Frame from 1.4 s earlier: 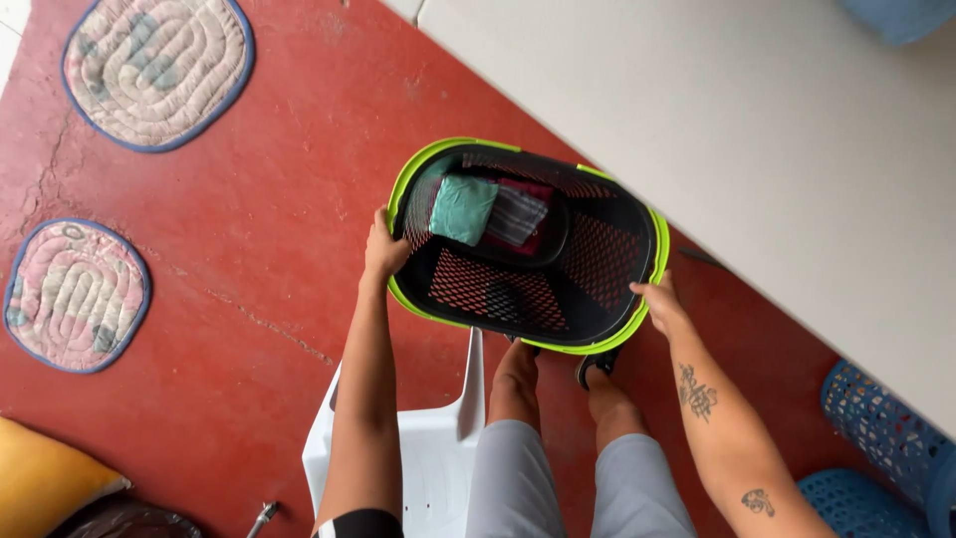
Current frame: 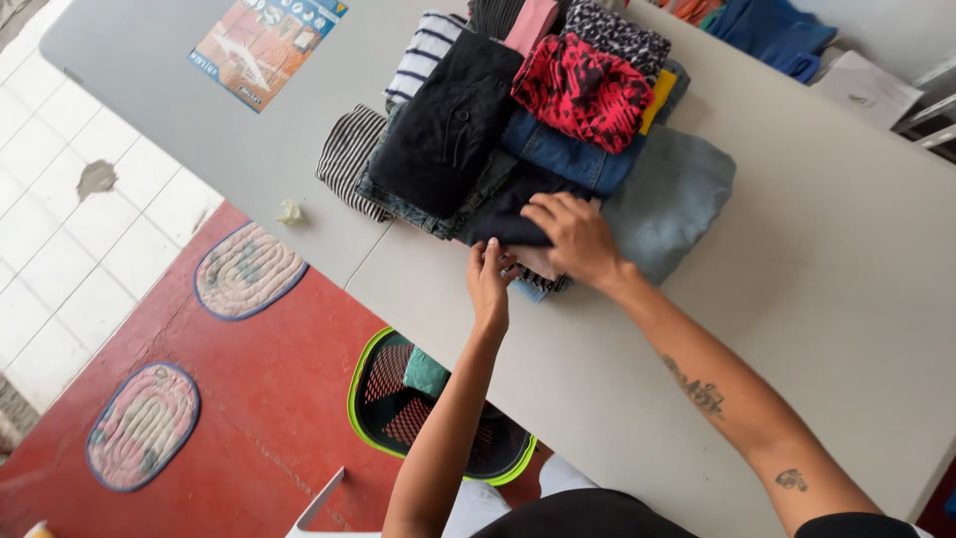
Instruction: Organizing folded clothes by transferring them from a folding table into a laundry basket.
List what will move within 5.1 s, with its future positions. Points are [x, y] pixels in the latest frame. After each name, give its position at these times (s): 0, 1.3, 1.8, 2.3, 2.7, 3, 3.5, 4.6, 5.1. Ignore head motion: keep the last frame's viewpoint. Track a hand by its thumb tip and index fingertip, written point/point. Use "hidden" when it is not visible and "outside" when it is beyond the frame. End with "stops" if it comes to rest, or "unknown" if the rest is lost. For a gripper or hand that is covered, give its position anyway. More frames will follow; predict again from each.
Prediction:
folded pale pink garment: [530, 260] [529, 252] [484, 299] [460, 418] [438, 456] [454, 431] [432, 384] [440, 355] [445, 351]
folded dark navy garment: [520, 209] [534, 198] [504, 358] [490, 476] [493, 500] [515, 459] [512, 386] [483, 370] [484, 366]
left hand: [495, 240]/[498, 243] [460, 215]/[533, 214] [498, 360]/[474, 334] [442, 437]/[464, 445] [412, 464]/[430, 463] [431, 428]/[426, 422] [425, 387]/[414, 385] [446, 375]/[435, 346] [452, 377]/[438, 343]
right hand: [546, 241]/[527, 210] [570, 246]/[549, 220] [517, 405]/[534, 342] [454, 485]/[460, 464] [449, 503]/[462, 470] [476, 453]/[488, 428] [487, 384]/[500, 374] [464, 385]/[452, 357] [466, 378]/[459, 353]

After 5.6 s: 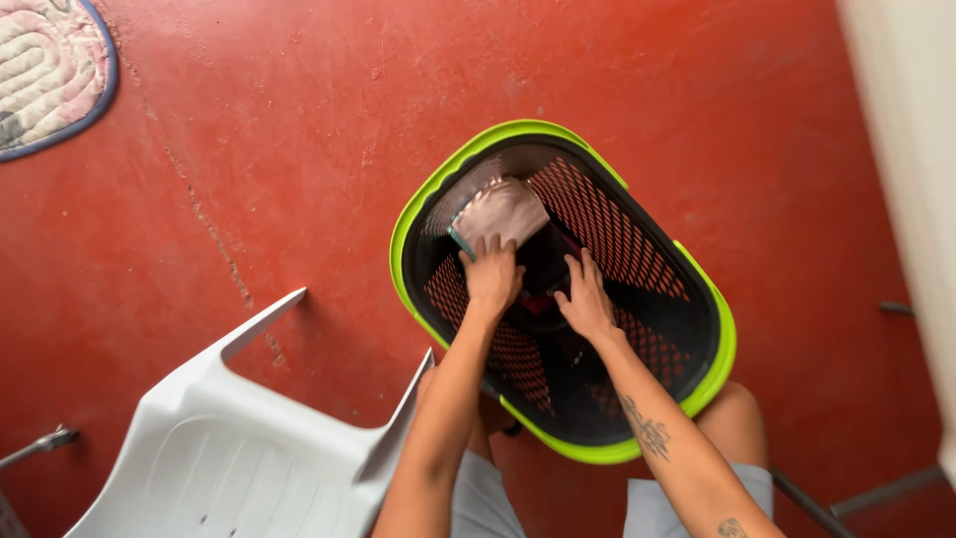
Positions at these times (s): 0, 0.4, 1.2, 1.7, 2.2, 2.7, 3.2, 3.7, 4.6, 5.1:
black laundry basket with green rim: [562, 291] [567, 286] [553, 298] [580, 292] [634, 537] outside outside outside outside outside
white plastic chair: [239, 478] [239, 478] [239, 478] [225, 477] [207, 475] [182, 473] [306, 433] [215, 517] stops
left hand: [524, 273]/[512, 245] [504, 395]/[509, 382] [477, 502]/[469, 469] unknown
right hand: [559, 293]/[568, 256] [655, 403]/[691, 395] [621, 420]/[641, 422] [641, 440]/[659, 422] outside outside outside outside outside outside

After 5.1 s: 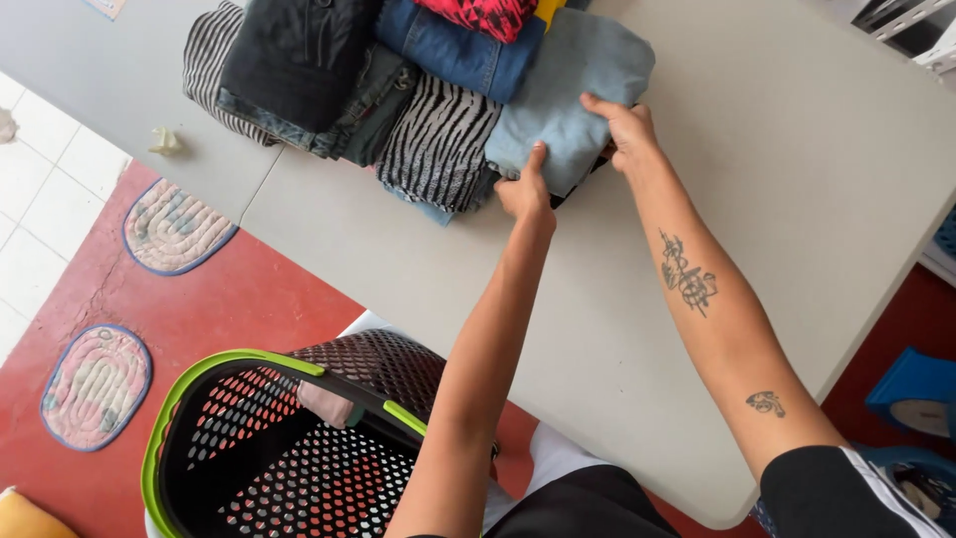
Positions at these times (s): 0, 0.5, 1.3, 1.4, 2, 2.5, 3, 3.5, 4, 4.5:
large folded gray-blue garment: [572, 99] [593, 108] [356, 434] [308, 450] [378, 424] [354, 432] [376, 414] [368, 424] stops
folded black garment: [575, 182] [575, 182] [575, 182] [575, 182] [575, 182] [575, 182] [575, 182] [575, 182] [575, 182] [558, 111]
left hand: [544, 140]/[511, 178] [544, 126]/[528, 151] [265, 478]/[294, 441] [232, 501]/[270, 458] [346, 443]/[341, 444] [377, 461]/[350, 429] [413, 444]/[378, 398] [389, 440]/[386, 422] [359, 390]/[362, 380] [530, 184]/[510, 184]
right hand: [578, 89]/[614, 99] [595, 143]/[620, 105] [375, 473]/[364, 406] [314, 477]/[309, 422] [380, 415]/[395, 387] [374, 418]/[353, 407] [392, 418]/[375, 390] [331, 456]/[335, 425] [458, 328]/[445, 317] [569, 129]/[611, 112]

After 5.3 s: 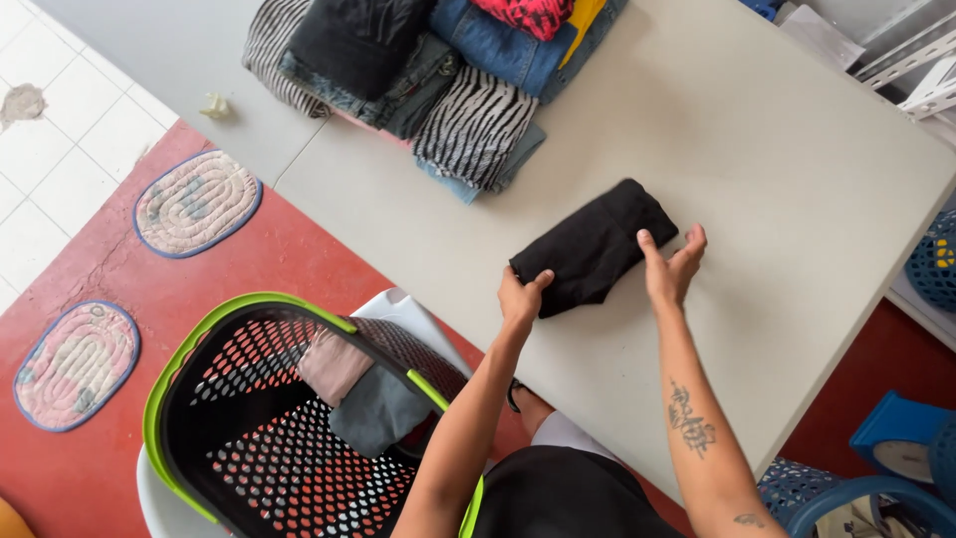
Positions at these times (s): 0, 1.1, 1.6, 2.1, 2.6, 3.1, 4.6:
folded black garment: [593, 248] [332, 429] [341, 404] [339, 402] [348, 399] [337, 418] [337, 418]
left hand: [553, 272]/[525, 272] [252, 443]/[269, 441] [336, 430]/[304, 417] [380, 431]/[355, 387] [385, 425]/[372, 378] [356, 404]/[355, 391] [456, 207]/[427, 198]
right hand: [637, 235]/[692, 230] [363, 380]/[386, 355] [380, 383]/[392, 351] [379, 398]/[360, 383] [387, 391]/[370, 376] [380, 442]/[383, 422] [523, 131]/[532, 135]

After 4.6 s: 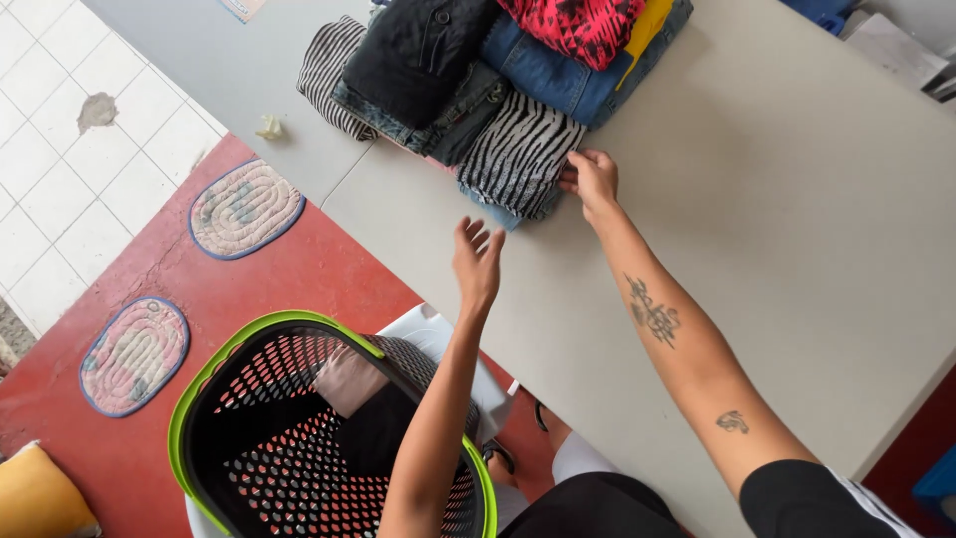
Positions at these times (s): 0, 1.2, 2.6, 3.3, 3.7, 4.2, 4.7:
folded zebra-striped garment: [521, 154] [506, 258] [347, 368] stops
folded light blue denim shorts: [500, 211] [500, 211] [500, 211] [500, 211] [500, 211] [534, 152] [535, 172]
left hand: [501, 230]/[471, 219] [505, 253]/[496, 248] [290, 403]/[291, 407] [336, 374]/[333, 362] [382, 341]/[384, 340] [516, 189]/[495, 200] [534, 181]/[491, 186]
right hand: [570, 152]/[578, 155] [554, 256]/[599, 216] [326, 357]/[344, 334] [358, 406]/[351, 377] [434, 373]/[427, 361] [584, 340]/[579, 334] [613, 327]/[607, 321]

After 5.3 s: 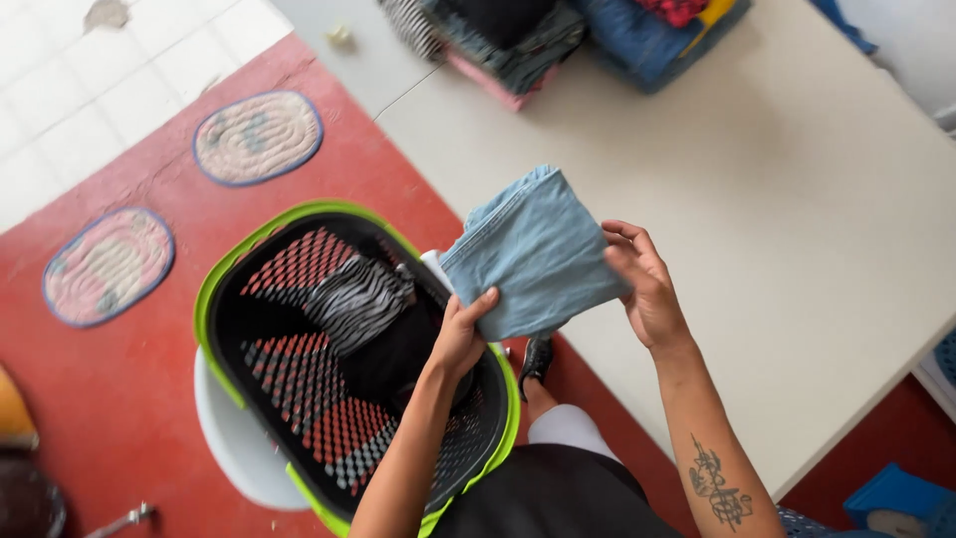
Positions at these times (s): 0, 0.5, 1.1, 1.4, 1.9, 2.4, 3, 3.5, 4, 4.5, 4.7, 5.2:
folded light blue denim shorts: [533, 254] [377, 349] [374, 351] [363, 346] [382, 349] [380, 352] [384, 363] stops
folded red and black patterned garment: [675, 9] [675, 9] [675, 9] [675, 9] [675, 9] [675, 9] [675, 9] outside outside [506, 223] [428, 308] [430, 393]
left hand: [501, 286]/[496, 268] [329, 343]/[343, 349] [360, 362]/[321, 359] [393, 373]/[363, 327] [413, 375]/[389, 324] [403, 360]/[385, 325] [380, 345]/[378, 332] [495, 201]/[510, 195] [593, 88]/[583, 97] [458, 233]/[459, 214] [391, 333]/[383, 292] [420, 400]/[407, 392]
right hand: [615, 248]/[607, 229] [385, 343]/[422, 299] [392, 357]/[405, 307] [390, 359]/[390, 312] [401, 353]/[407, 312] [388, 357]/[393, 340] [634, 96]/[632, 99] outside outside [531, 252]/[532, 195] [454, 324]/[446, 252] [445, 390]/[442, 363]

